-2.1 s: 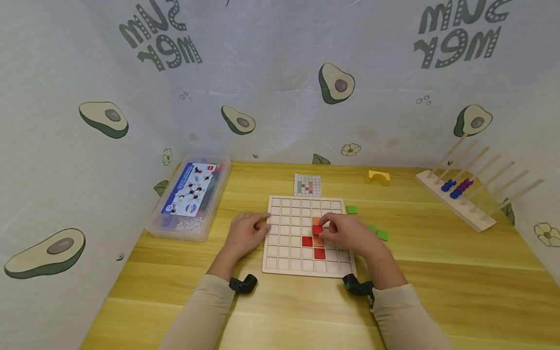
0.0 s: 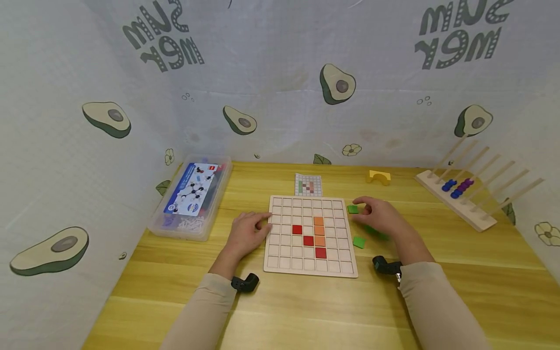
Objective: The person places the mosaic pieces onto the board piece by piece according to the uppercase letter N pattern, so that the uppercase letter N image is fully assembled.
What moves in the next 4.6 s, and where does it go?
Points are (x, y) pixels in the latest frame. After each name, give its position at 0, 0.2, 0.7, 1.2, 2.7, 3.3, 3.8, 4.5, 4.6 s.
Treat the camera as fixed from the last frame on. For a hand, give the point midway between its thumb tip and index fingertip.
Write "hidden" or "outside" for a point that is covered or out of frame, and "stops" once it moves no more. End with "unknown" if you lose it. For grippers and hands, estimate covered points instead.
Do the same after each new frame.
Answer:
green square mosaic tile: (353, 209) (353, 209) (353, 209) (353, 210) (301, 220) (287, 220) stops
right hand: (364, 211) (366, 210) (365, 210) (366, 211) (313, 223) (299, 222) (298, 221) (303, 221) (306, 223)

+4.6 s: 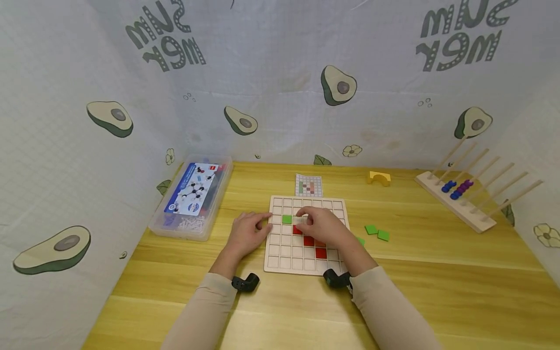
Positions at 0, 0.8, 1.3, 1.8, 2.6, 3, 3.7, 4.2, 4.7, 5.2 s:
green square mosaic tile: (371, 229) (371, 230) (371, 230) (371, 229) (372, 229) (372, 230) (349, 223) (318, 224) (296, 228) (287, 227)
right hand: (306, 223) (366, 229) (376, 232) (378, 232) (379, 232) (379, 233) (358, 227) (327, 229) (303, 233) (294, 231)

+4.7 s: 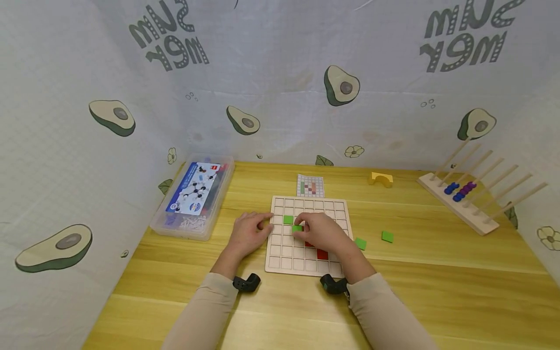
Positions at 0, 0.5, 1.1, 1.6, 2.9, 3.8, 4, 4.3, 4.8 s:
right hand: (304, 233) (296, 232) (295, 231) (306, 232) (372, 247) (372, 248) (372, 249) (373, 249) (372, 244)

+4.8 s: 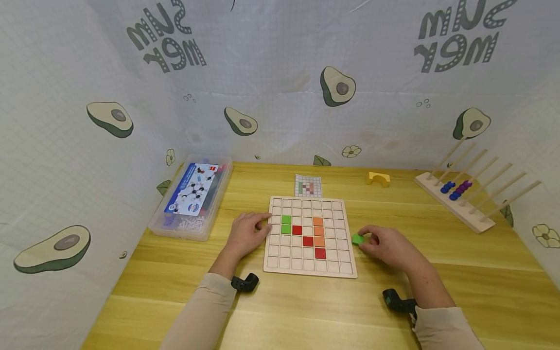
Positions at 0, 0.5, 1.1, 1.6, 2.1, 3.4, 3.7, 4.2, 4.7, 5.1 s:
green square mosaic tile: (357, 239) (331, 236) (294, 242) (286, 239) stops
right hand: (369, 243) (343, 241) (304, 246) (296, 242) (299, 241) (391, 235) (394, 237) stops

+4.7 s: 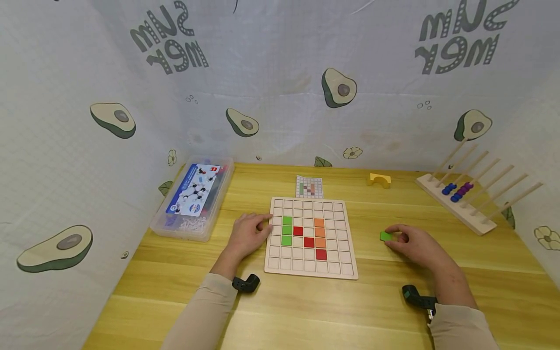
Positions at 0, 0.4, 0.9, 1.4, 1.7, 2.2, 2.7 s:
green square mosaic tile: (385, 236) (385, 236) (374, 233) (344, 239) (327, 245) (296, 252) hidden
right hand: (397, 240) (397, 239) (386, 236) (355, 242) (337, 249) (306, 258) unknown

